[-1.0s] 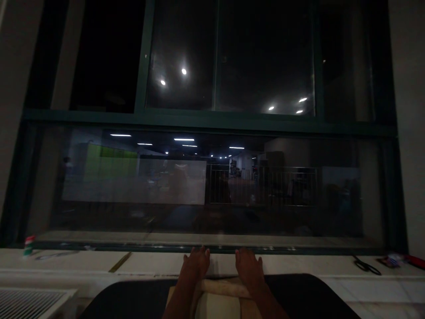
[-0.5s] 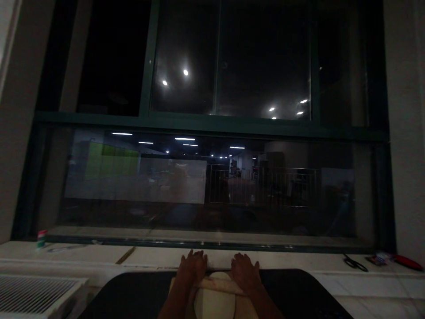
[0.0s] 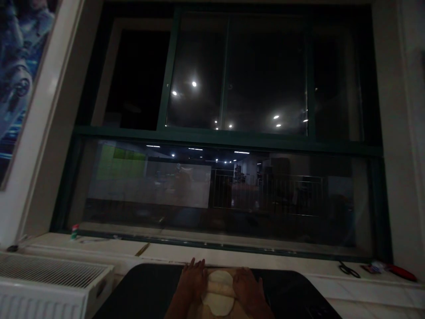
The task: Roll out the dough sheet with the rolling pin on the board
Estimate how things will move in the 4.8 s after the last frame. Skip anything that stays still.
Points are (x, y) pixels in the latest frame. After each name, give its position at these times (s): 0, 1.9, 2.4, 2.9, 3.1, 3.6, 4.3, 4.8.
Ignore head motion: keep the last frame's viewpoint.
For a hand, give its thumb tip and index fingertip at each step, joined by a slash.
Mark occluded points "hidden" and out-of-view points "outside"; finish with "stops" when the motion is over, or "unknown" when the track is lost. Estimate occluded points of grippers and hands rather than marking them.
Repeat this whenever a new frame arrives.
wooden rolling pin: (220, 289) (220, 274) (220, 279) (219, 288) (219, 292) (217, 305) (219, 289) (219, 279)
left hand: (205, 271)/(204, 262) (207, 242)/(205, 251) (207, 252)/(205, 255) (204, 274)/(206, 269) (201, 281)/(204, 270) (198, 303)/(199, 283) (202, 270)/(203, 261) (207, 251)/(206, 247)

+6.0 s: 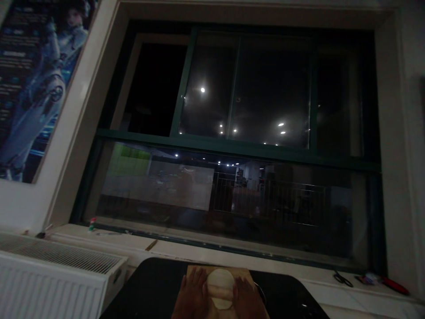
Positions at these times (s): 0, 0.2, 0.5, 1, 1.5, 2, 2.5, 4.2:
wooden rolling pin: (220, 292) (219, 293) (219, 285) (218, 276) (218, 278) (218, 284) (218, 288) (217, 289)
left hand: (204, 286)/(207, 273) (204, 288)/(206, 274) (204, 277)/(206, 266) (209, 253)/(208, 248) (209, 257)/(207, 254) (205, 272)/(206, 264) (204, 274)/(205, 268) (204, 281)/(204, 271)
right hand: (238, 289)/(232, 280) (236, 293)/(232, 281) (236, 279)/(233, 270) unknown

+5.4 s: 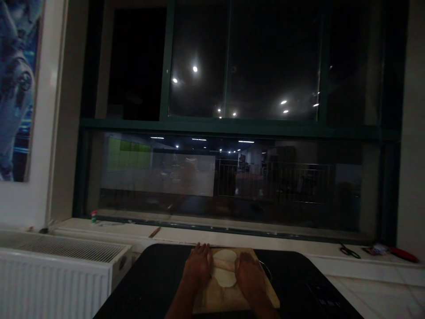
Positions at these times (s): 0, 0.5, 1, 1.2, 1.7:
left hand: (209, 254)/(209, 246) (207, 258)/(208, 250) (215, 246)/(215, 247) (217, 243)/(217, 246) (217, 259)/(219, 250)
right hand: (241, 259)/(240, 257) (242, 269)/(240, 265) (241, 249)/(239, 252) (241, 247)/(240, 250) (241, 260)/(239, 257)

